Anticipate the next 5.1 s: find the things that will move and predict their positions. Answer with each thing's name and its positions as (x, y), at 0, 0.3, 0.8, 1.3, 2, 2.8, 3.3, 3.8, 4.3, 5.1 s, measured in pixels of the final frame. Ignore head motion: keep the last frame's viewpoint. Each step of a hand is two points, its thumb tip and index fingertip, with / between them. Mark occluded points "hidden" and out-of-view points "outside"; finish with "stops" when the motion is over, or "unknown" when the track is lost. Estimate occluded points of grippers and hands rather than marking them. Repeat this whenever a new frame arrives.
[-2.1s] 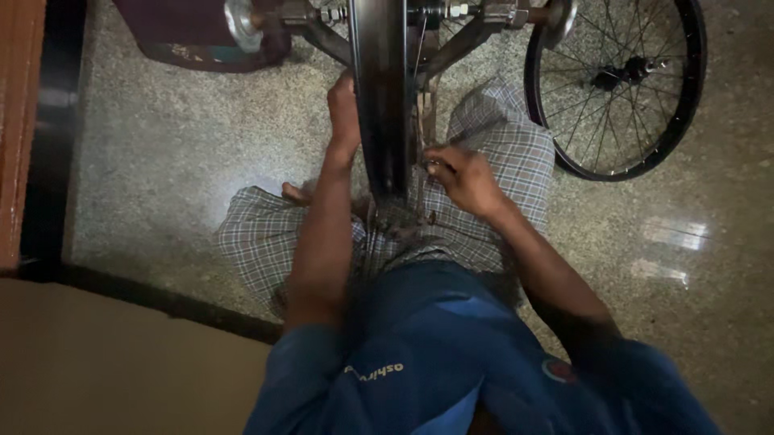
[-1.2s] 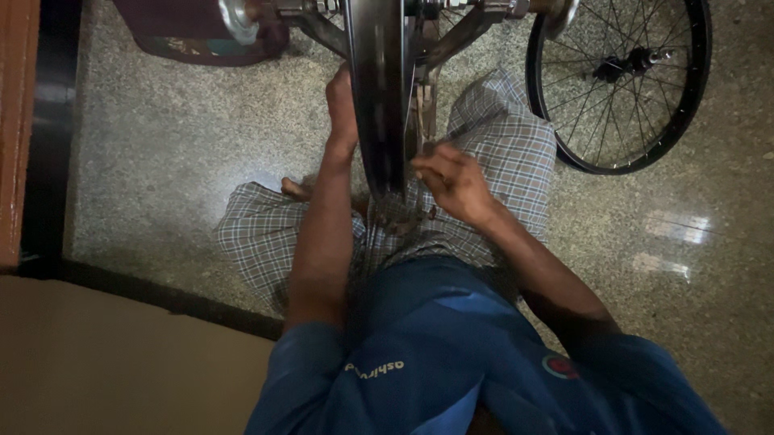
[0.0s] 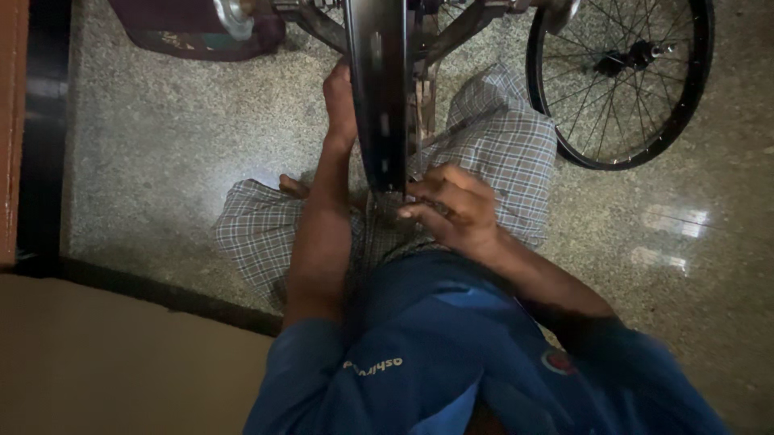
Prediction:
black spoked bicycle wheel: (380, 65) (378, 65) (379, 71) (384, 69) (385, 64) (394, 43) (385, 33) (404, 37) (392, 17) (395, 30)
left hand: (373, 69)/(373, 61) (373, 70)/(372, 60) (368, 70)/(369, 62) (372, 82)/(369, 73) (389, 168)/(386, 137) (331, 124)/(342, 67) (327, 122)/(352, 95) (342, 115)/(338, 62) (388, 73)/(376, 28) (328, 59)/(358, 25)
right hand: (397, 211)/(408, 189) (399, 209)/(413, 193) (413, 170)/(408, 164) (424, 181)/(419, 161) (412, 110)/(412, 101) (421, 130)/(377, 63) (414, 131)/(387, 69) (407, 92)/(418, 58) (415, 64)/(428, 40) (420, 116)/(402, 93)

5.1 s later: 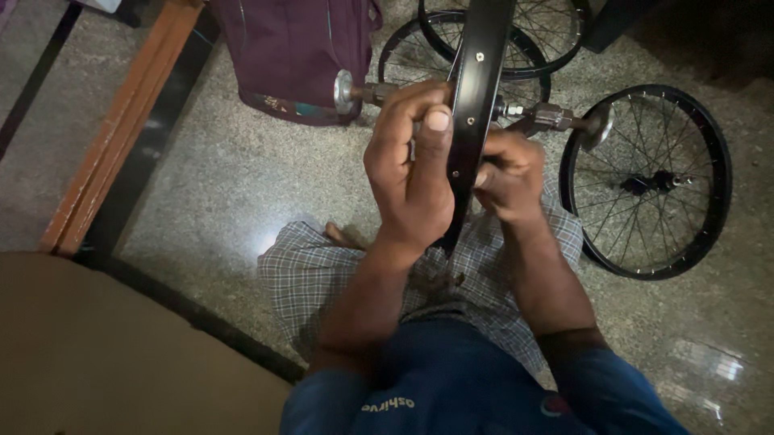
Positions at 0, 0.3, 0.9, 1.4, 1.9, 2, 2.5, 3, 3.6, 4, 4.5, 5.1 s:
black spoked bicycle wheel: (472, 111) (468, 113) (472, 113) (473, 113) (472, 117) (471, 116) (481, 117) (478, 125) (470, 126) (456, 127) (452, 137) (449, 140)
small metal spoke wrench: hidden hidden hidden hidden hidden hidden (488, 164) (485, 166) (483, 168) (533, 178) (480, 173) (481, 174)
left hand: (437, 119)/(453, 104) (445, 119)/(449, 105) (449, 120)/(445, 96) (445, 118)/(448, 100) (448, 122)/(448, 103) (447, 121)/(446, 105) (478, 77)/(458, 33) (482, 56)/(469, 9) (468, 78)/(472, 49) (388, 195)/(406, 197) (385, 212)/(385, 212) (400, 215)/(403, 214)
right hand: (474, 171)/(463, 154) (457, 146)/(447, 153) (467, 188)/(453, 161) (475, 165)/(467, 151) (456, 154)/(448, 158) (453, 152)/(449, 157) (484, 162)/(481, 148) (465, 182)/(468, 145) (482, 166)/(491, 157) (544, 175)/(541, 168) (464, 189)/(483, 165) (465, 177)/(478, 165)

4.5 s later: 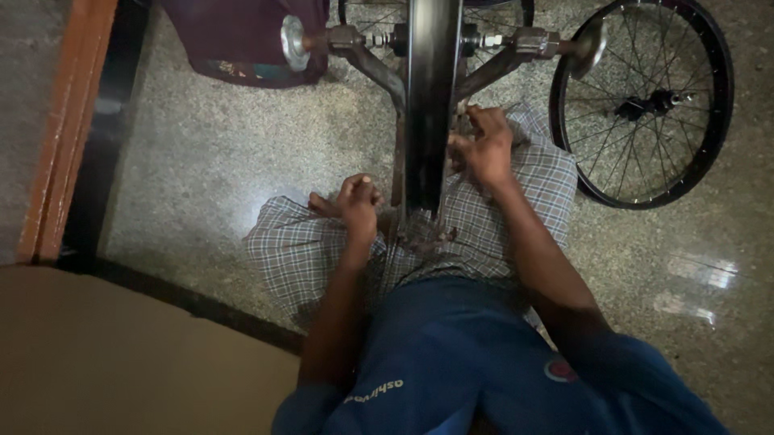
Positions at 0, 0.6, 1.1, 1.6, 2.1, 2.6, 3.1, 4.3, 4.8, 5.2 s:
left hand: (368, 176)/(368, 176) (384, 178)/(386, 177) (386, 180)/(387, 177) (398, 182)/(399, 167) (379, 77)/(372, 41) (372, 124)/(395, 136) (370, 150)/(384, 156) (388, 167)/(393, 166) (408, 174)/(408, 161) (424, 187)/(423, 168)
right hand: (450, 141)/(468, 111) (449, 127)/(463, 112) (450, 123)/(463, 107) (448, 121)/(465, 112) (451, 120)/(465, 109) (456, 121)/(467, 114) (453, 118)/(465, 111) stops

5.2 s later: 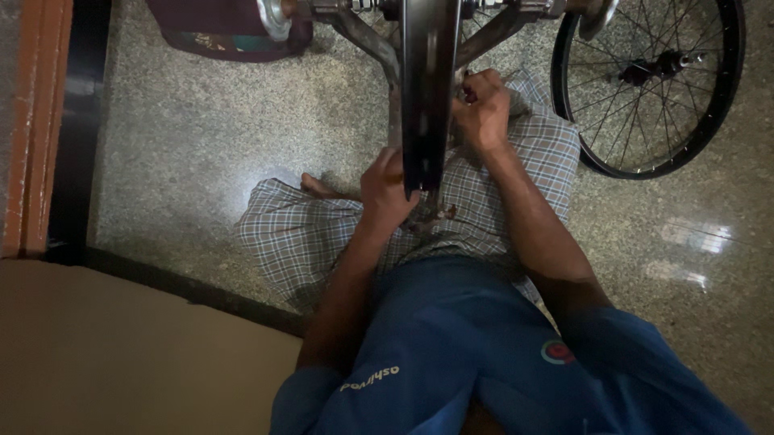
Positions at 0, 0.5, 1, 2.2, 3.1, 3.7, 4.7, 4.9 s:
black spoked bicycle wheel: (428, 66) (426, 66) (423, 68) (397, 67) (427, 32) (429, 33) (451, 33) (450, 26)
left hand: (419, 172)/(418, 153) (412, 204)/(402, 188) (416, 194)/(405, 196) (415, 183)/(409, 174) (408, 135)/(395, 82) (411, 116)/(399, 66) (409, 128)/(411, 74) (414, 124)/(406, 76)
right hand: (448, 93)/(465, 87) (448, 92)/(465, 84) (446, 97)/(465, 85) (469, 110)/(472, 94) (457, 87)/(437, 63) (440, 115)/(434, 92) (475, 93)/(456, 63) (473, 54)/(437, 53)

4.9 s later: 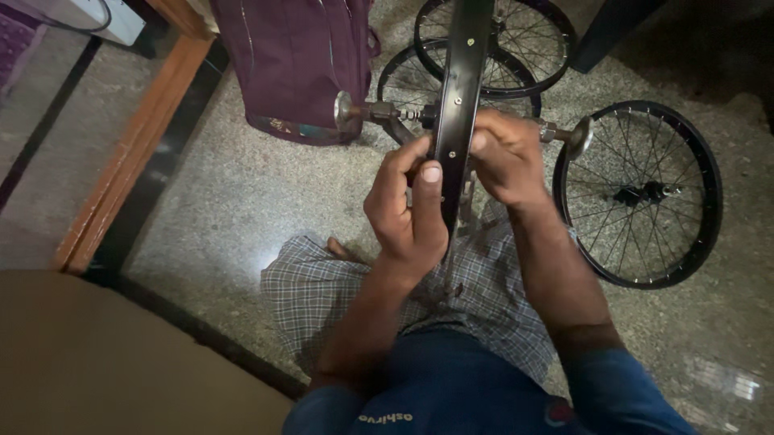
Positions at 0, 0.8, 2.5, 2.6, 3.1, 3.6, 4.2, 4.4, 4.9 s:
black spoked bicycle wheel: (457, 118) (459, 125) (457, 121) (459, 123) (448, 127) (447, 143) (447, 152) (444, 154) (434, 155)
small metal spoke wrench: hidden hidden hidden hidden (530, 135) (485, 196) stops
left hand: (428, 171)/(426, 143) (432, 176)/(431, 155) (437, 169)/(433, 158) (439, 168)/(433, 162) (429, 31)/(427, 23) (419, 72)/(435, 81) (408, 188)/(402, 178) (420, 172)/(416, 156) (425, 159)/(427, 153)
right hand: (472, 138)/(448, 135) (464, 170)/(460, 147) (477, 138)/(447, 133) (473, 132)/(443, 130) (551, 128)/(538, 123) (486, 192)/(486, 182) (482, 194)/(480, 185) (479, 195)/(480, 185) (475, 193)/(476, 185)

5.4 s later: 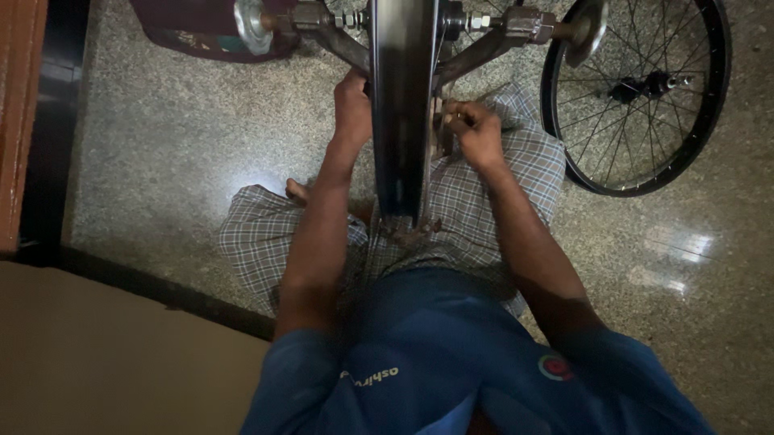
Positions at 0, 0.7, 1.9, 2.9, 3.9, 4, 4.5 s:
black spoked bicycle wheel: (403, 77) (404, 78) (405, 78) (414, 76) (440, 75) (432, 75) (404, 77)
small metal spoke wrench: (457, 117) (456, 118) (457, 118) hidden hidden (467, 180) (458, 167)
right hand: (449, 119)/(449, 108) (452, 122)/(449, 110) (451, 121)/(449, 109) (473, 35)/(457, 34) (459, 168)/(453, 165) (449, 171)/(446, 160) (444, 166)/(445, 152)

